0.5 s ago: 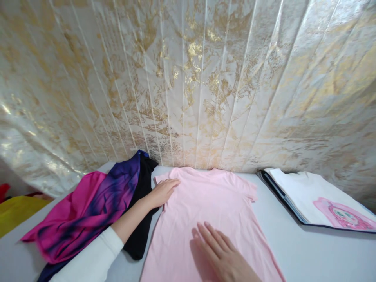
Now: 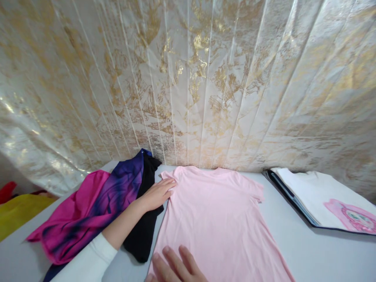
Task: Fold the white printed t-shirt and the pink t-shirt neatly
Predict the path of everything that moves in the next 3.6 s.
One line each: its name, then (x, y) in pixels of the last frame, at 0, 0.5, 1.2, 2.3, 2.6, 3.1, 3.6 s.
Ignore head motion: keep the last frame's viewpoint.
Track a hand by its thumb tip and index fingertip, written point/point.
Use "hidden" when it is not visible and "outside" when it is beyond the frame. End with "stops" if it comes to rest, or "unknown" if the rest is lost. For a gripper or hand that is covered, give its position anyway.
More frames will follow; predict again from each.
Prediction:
pink Snoopy t-shirt: (214, 221) (216, 223) (215, 220) (208, 218) (203, 216) (203, 220) (207, 226)
left hand: (171, 191)/(177, 186) (163, 191)/(170, 185) (167, 205)/(164, 212) (212, 237)/(215, 214) (290, 262)/(264, 220) (276, 244)/(271, 223) (184, 204)/(184, 190)

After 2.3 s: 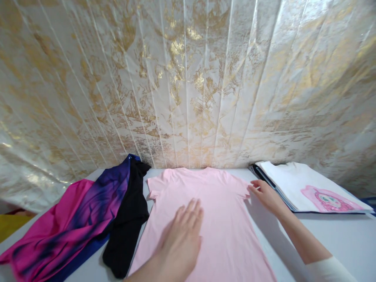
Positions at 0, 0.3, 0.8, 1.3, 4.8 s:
left hand: (200, 237)/(204, 213) (271, 250)/(249, 214) (259, 235)/(255, 216) (175, 207)/(174, 193) (183, 228)/(190, 212)
right hand: (248, 186)/(248, 187) (240, 193)/(247, 197) (241, 189)/(239, 186) (233, 259)/(228, 227) (182, 200)/(178, 188)

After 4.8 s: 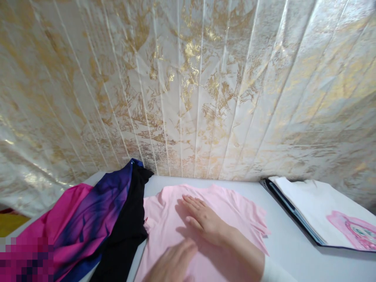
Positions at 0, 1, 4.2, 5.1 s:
pink Snoopy t-shirt: (203, 239) (203, 239) (220, 245) (222, 245)
left hand: (187, 251)/(195, 231) (182, 202)/(179, 189) (180, 258)/(191, 245) (179, 207)/(184, 196)
right hand: (187, 217)/(182, 200) (232, 201)/(231, 190) (196, 195)/(194, 189) (200, 216)/(193, 200)

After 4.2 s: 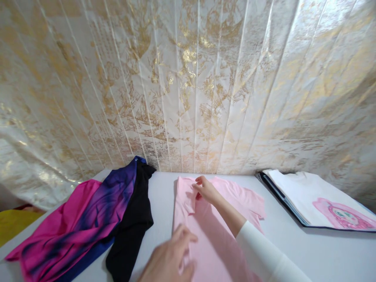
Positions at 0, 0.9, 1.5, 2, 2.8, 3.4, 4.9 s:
pink Snoopy t-shirt: (216, 227) (219, 228) (217, 228) (216, 228) (217, 229) (219, 231) (227, 256)
left hand: (182, 238)/(192, 228) (181, 198)/(184, 189) (192, 213)/(189, 196) (191, 214)/(195, 211) (179, 209)/(188, 201) (179, 212)/(187, 209) unknown
right hand: (195, 187)/(194, 183) (199, 205)/(193, 192) (201, 189)/(200, 189) (200, 188)/(197, 186) (193, 214)/(192, 210) (193, 217)/(189, 214) outside/(178, 273)

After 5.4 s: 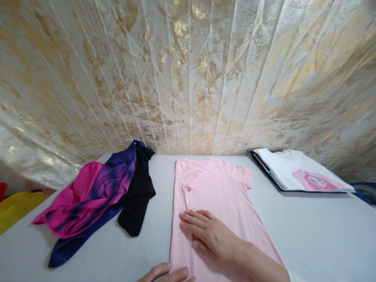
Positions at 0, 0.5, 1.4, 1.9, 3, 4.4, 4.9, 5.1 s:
pink Snoopy t-shirt: (217, 215) (217, 215) (213, 202) stops
right hand: (194, 242)/(178, 226) (197, 207)/(183, 200) (193, 185)/(190, 186) (191, 188)/(188, 188) (188, 188)/(188, 189) (205, 172)/(202, 169) (198, 168)/(197, 167) (197, 168)/(196, 165)

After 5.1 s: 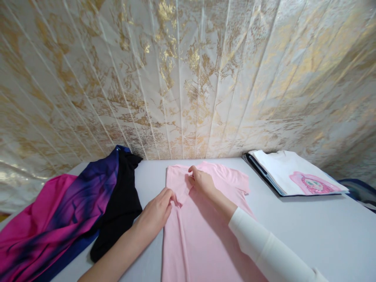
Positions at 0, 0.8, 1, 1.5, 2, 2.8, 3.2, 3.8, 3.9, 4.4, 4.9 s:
magenta and purple garment: (58, 214) (58, 214) (58, 214) (58, 214) (58, 214) (58, 214) (56, 223) (53, 217) stops
black garment: (121, 204) (121, 204) (121, 204) (121, 204) (121, 204) (121, 204) (121, 204) (118, 221) (119, 206) stops
left hand: (167, 205)/(175, 205) (180, 200)/(181, 200) (179, 200)/(181, 201) (178, 200)/(181, 202) (179, 202)/(182, 202) (163, 197)/(166, 194) (90, 183)/(74, 189) (135, 176)/(129, 161) (165, 197)/(170, 179) (172, 199)/(180, 199) (176, 200)/(181, 204)
right hand: (191, 176)/(189, 172) (183, 191)/(181, 189) (182, 191)/(180, 189) (183, 191)/(180, 190) (184, 191)/(180, 190) (184, 191)/(180, 191) (184, 191)/(179, 191) (185, 191)/(179, 192) (185, 191)/(180, 191) (188, 187)/(181, 187) (184, 190)/(179, 189)

